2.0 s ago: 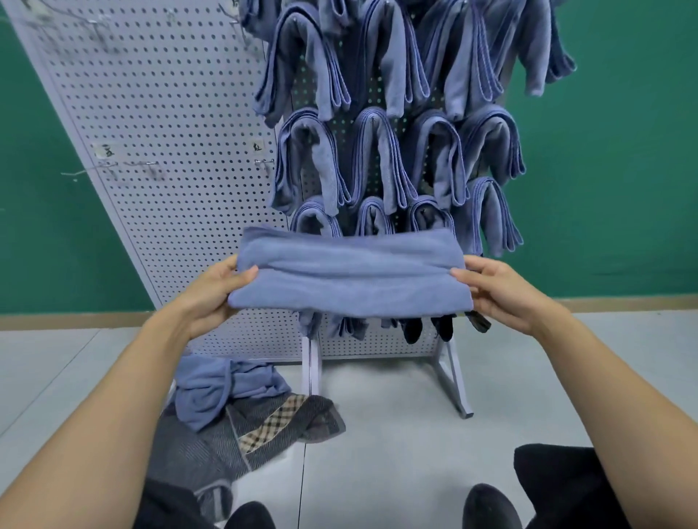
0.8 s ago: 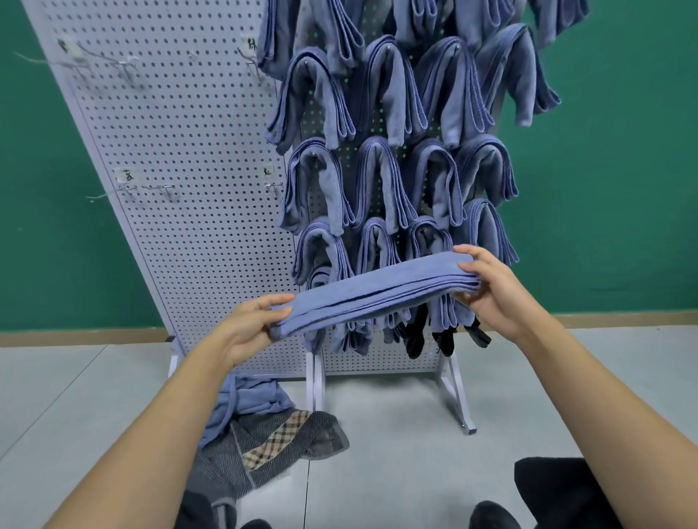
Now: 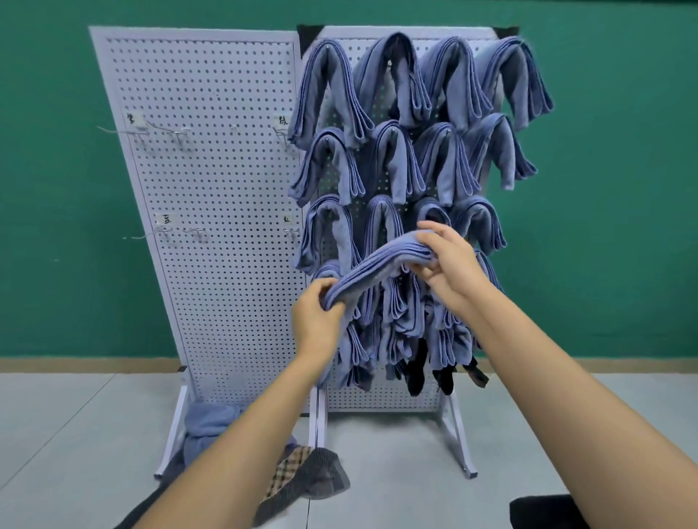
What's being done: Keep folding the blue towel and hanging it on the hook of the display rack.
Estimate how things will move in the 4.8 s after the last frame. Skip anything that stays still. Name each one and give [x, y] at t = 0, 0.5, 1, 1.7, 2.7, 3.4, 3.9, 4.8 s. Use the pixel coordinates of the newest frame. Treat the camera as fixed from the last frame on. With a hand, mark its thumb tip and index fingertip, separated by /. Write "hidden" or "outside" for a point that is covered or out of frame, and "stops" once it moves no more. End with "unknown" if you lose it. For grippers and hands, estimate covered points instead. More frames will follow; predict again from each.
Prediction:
blue towel: [354, 278] [324, 284] [289, 260] [284, 219] [285, 237] stops
blue towel: [207, 428] [207, 428] [207, 428] [207, 428] [207, 428] [207, 428] [211, 425] [225, 398]
left hand: [340, 304]/[343, 284] [315, 278]/[311, 273] [275, 268]/[280, 261] [278, 226]/[281, 214] [240, 293]/[242, 290] [200, 445]/[205, 443] [222, 463]/[218, 461] [199, 386]/[200, 386]
right hand: [416, 235]/[417, 227] [340, 289]/[345, 266] [313, 268]/[305, 257] [306, 237]/[303, 224] [279, 294]/[281, 287] [249, 432]/[248, 428] [233, 440]/[227, 438] [233, 387]/[241, 386]

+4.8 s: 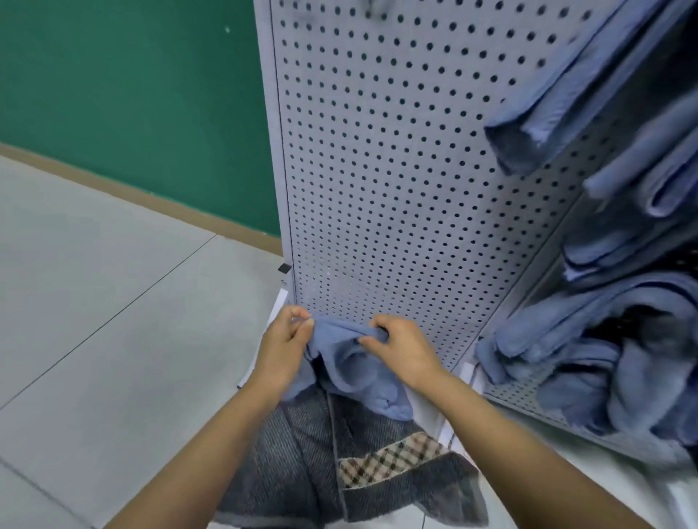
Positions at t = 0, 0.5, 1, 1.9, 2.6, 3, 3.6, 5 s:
blue towel: [347, 354] [596, 513] hidden hidden outside outside outside hidden
left hand: [310, 320]/[312, 323] [645, 393]/[594, 421] unknown
right hand: [360, 337]/[377, 345] outside unknown

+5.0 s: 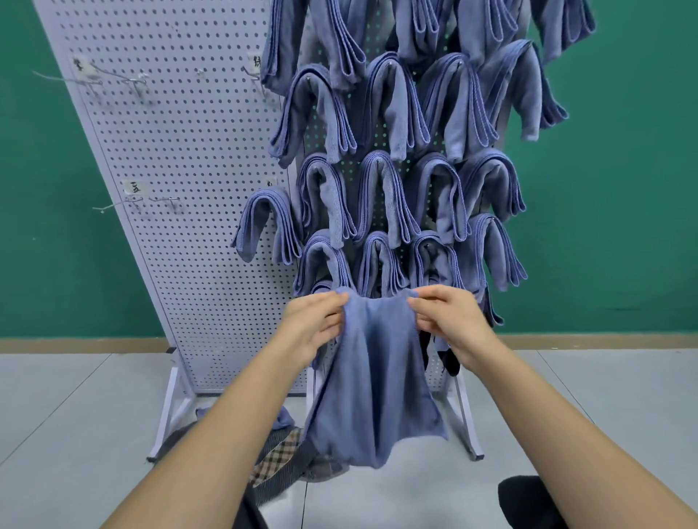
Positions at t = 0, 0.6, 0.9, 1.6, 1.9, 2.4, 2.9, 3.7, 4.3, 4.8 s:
blue towel: [375, 376] [374, 388] [379, 349] [387, 344] [388, 355] [397, 283] [382, 293] [305, 278] [287, 275] [307, 276]
left hand: [349, 297]/[349, 296] [379, 293]/[378, 296] [361, 284]/[371, 285] [362, 288]/[372, 283] [380, 276]/[388, 271] [373, 326]/[358, 333] [295, 280]/[305, 289] [189, 286]/[202, 272] [182, 265]/[173, 267] [230, 298]/[231, 277]
right hand: [408, 302]/[405, 298] [394, 306]/[396, 290] [410, 318]/[427, 279] [417, 307]/[426, 279] [395, 300]/[412, 308] [385, 198]/[409, 213] [462, 235]/[447, 256] [387, 262]/[373, 253] [359, 238]/[352, 242] [294, 190]/[290, 184]

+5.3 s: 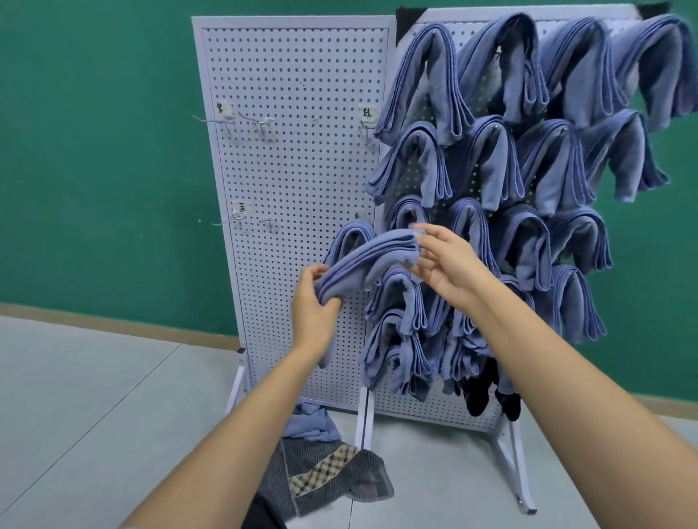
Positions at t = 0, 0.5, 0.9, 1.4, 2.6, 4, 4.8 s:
blue towel: [354, 270] [321, 279] [292, 273] [261, 197] [265, 233] stops
blue towel: [311, 422] [311, 422] [311, 422] [311, 422] [311, 422] [296, 417] [347, 395]
left hand: [333, 299]/[330, 272] [309, 275]/[311, 262] [280, 283]/[283, 271] [237, 203]/[247, 189] [258, 363]/[255, 352] [274, 412]/[275, 417] [347, 319]/[351, 327]
right hand: [410, 236]/[409, 231] [359, 279]/[360, 261] [314, 274]/[305, 260] [279, 206]/[275, 191] [297, 361]/[298, 353] [303, 395]/[299, 390] [391, 323]/[387, 323]

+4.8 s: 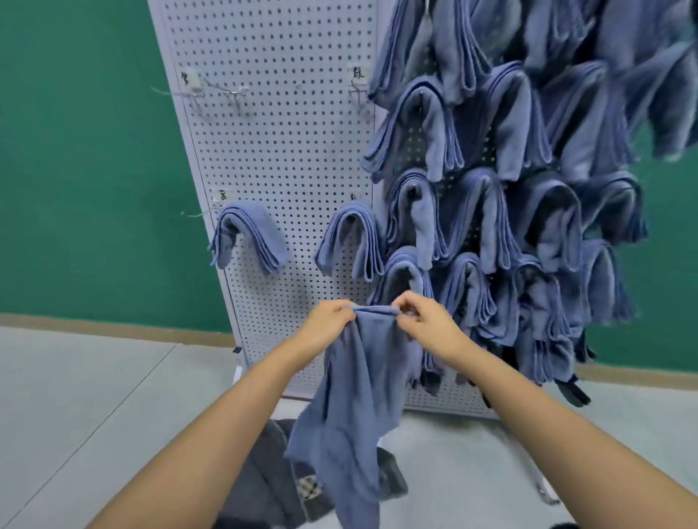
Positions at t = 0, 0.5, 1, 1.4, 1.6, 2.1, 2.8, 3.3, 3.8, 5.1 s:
blue towel: [354, 404] [452, 462] [455, 355] [458, 368] [470, 386] [476, 388] [460, 412] [463, 404] [472, 392] [457, 384]
left hand: [349, 318]/[354, 327] [478, 397]/[473, 403] [446, 306]/[469, 308] [450, 293]/[467, 293] [459, 296]/[484, 302] [404, 333]/[400, 340] [376, 334]/[376, 332] [387, 352]/[386, 335] [383, 327]/[384, 334] [464, 326]/[481, 319]
right hand: [401, 319]/[395, 319] [464, 338]/[455, 331] [535, 344]/[535, 350] [503, 362]/[491, 370] [518, 342]/[518, 348] [590, 327]/[580, 326] [562, 360]/[560, 343] [573, 373]/[561, 356] [581, 340]/[591, 358] [513, 369]/[527, 334]

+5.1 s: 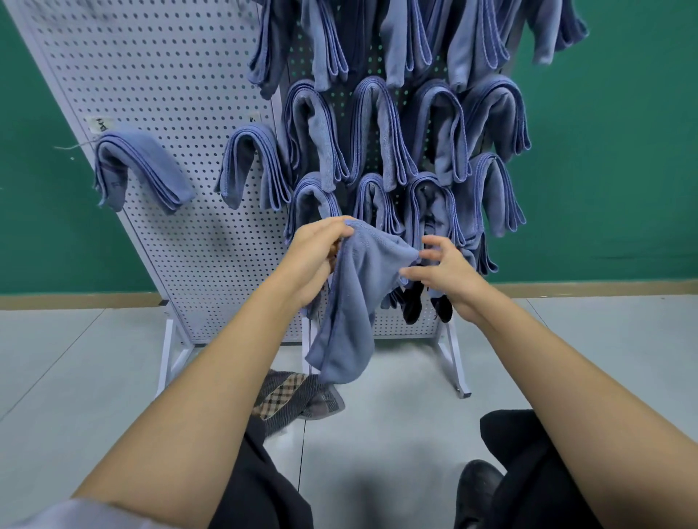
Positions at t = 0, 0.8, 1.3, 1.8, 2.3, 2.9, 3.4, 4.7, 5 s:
blue towel: [356, 294] [378, 317] [415, 275] [383, 243] [352, 284] [346, 254] [337, 259] [317, 147] [303, 181]
left hand: [349, 234]/[364, 225] [375, 257]/[388, 251] [373, 282]/[359, 275] [305, 263]/[310, 271] [264, 262]/[273, 271] [237, 256]/[249, 237] [219, 230]/[242, 239] [303, 204]/[283, 160] [258, 170]/[261, 152]
right hand: [399, 272]/[416, 242] [390, 273]/[399, 274] [390, 212]/[403, 222] [467, 168]/[458, 189] [435, 264]/[425, 265] [450, 249]/[440, 238] [435, 229]/[434, 238] [366, 67]/[369, 67] [381, 184]/[378, 182]

